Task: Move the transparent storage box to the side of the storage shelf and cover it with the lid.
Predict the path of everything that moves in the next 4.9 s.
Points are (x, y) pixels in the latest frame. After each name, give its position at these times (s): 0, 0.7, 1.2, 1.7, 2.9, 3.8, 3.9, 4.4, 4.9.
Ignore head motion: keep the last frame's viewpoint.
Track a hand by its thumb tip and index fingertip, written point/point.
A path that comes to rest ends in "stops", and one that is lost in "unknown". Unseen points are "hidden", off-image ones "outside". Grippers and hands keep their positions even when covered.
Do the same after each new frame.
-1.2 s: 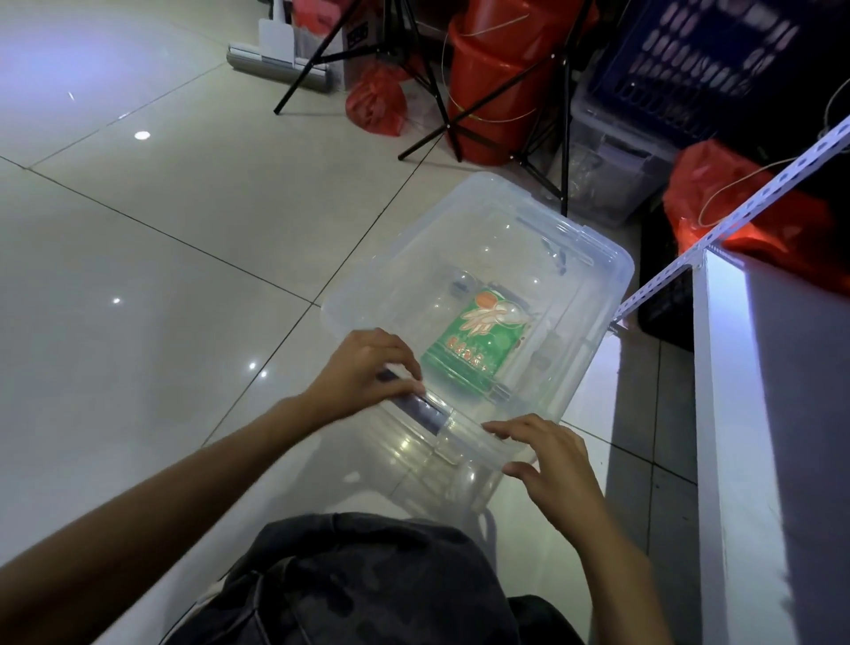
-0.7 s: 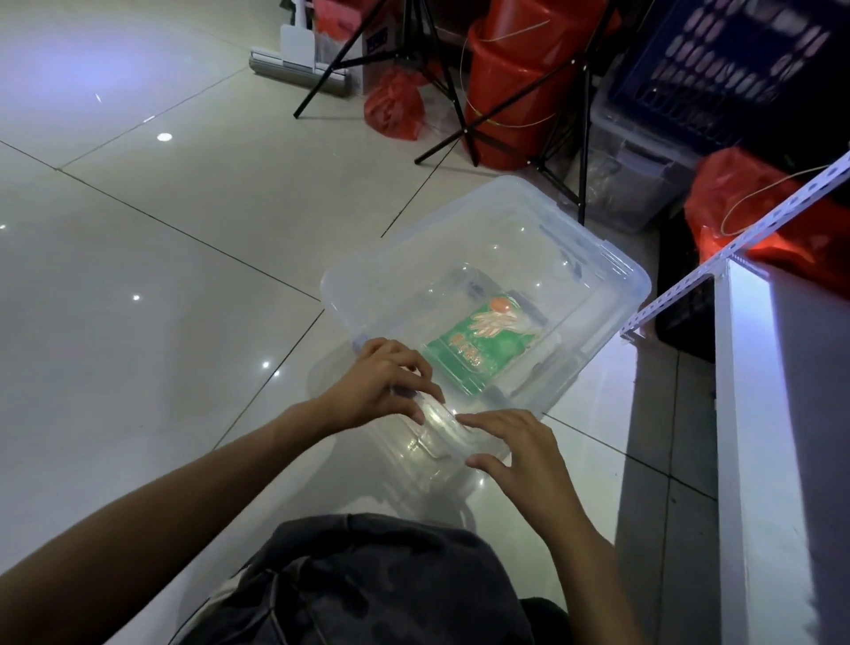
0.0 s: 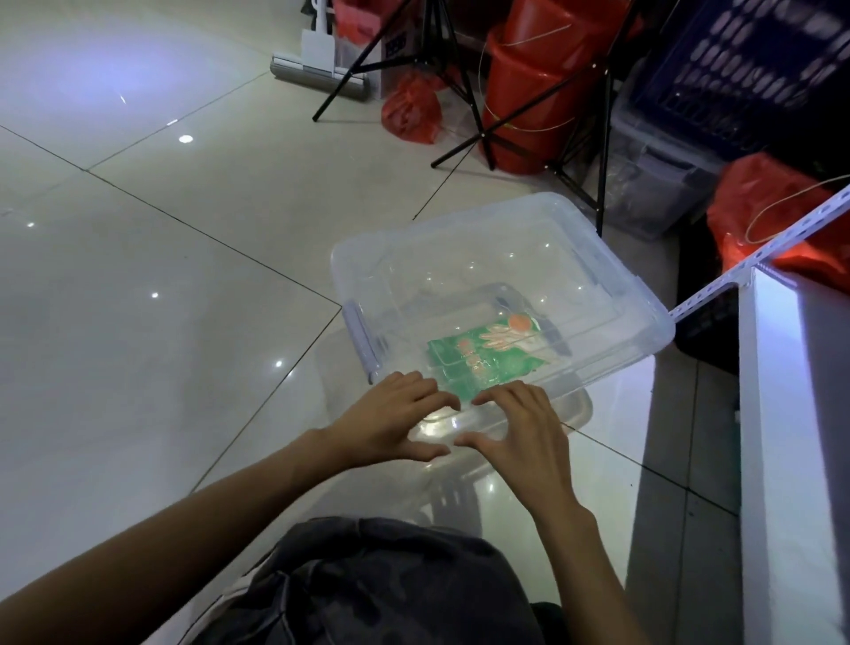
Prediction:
transparent plastic storage box with lid: (494, 319) (493, 328) (505, 348) (486, 350) (443, 332) (441, 330) (441, 329) (439, 327) (446, 332)
left hand: (453, 446)/(455, 406) (481, 422)/(476, 392) (442, 404)/(440, 372) (497, 437)/(496, 409) (545, 369)/(550, 332) (547, 370)/(552, 332) (547, 368)/(550, 332) (411, 279)/(414, 261) (350, 257)/(316, 231)
right hand: (458, 438)/(477, 406) (513, 416)/(525, 394) (519, 447)/(520, 418) (516, 447)/(530, 426) (579, 382)/(590, 382) (586, 376)/(610, 362) (584, 374)/(609, 362) (571, 371)/(604, 359) (572, 380)/(606, 364)

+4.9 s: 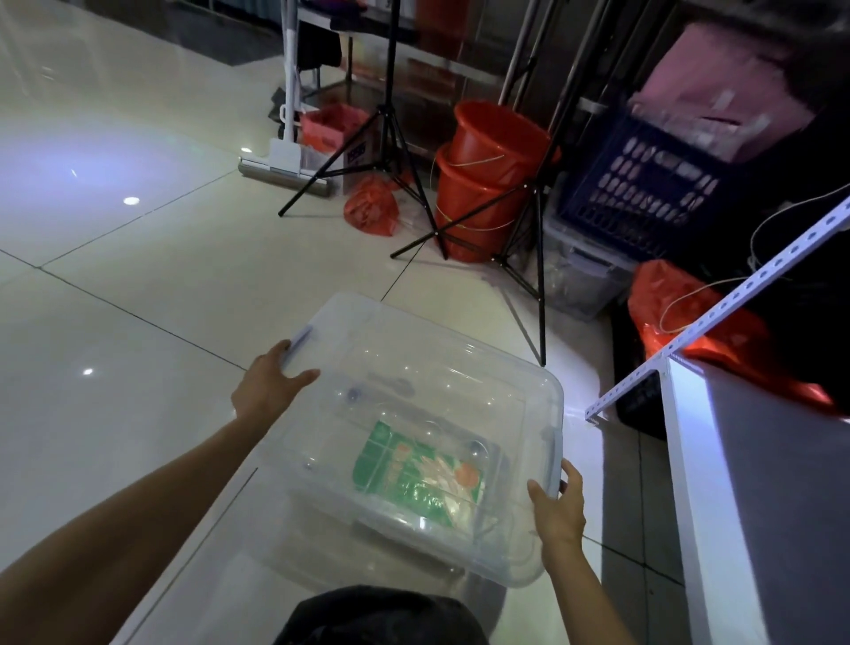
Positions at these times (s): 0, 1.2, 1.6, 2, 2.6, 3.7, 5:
transparent plastic storage box with lid: (412, 439) (607, 384) (632, 400) (683, 410) (812, 447) outside outside
left hand: (320, 370)/(286, 344) (476, 319)/(433, 305) (499, 333)/(457, 315) (494, 323)/(486, 299) (597, 358)/(591, 314) (798, 458)/(776, 370) outside
right hand: (529, 480)/(557, 461) outside outside (631, 398)/(651, 363) (782, 445)/(804, 412) (809, 492)/outside outside

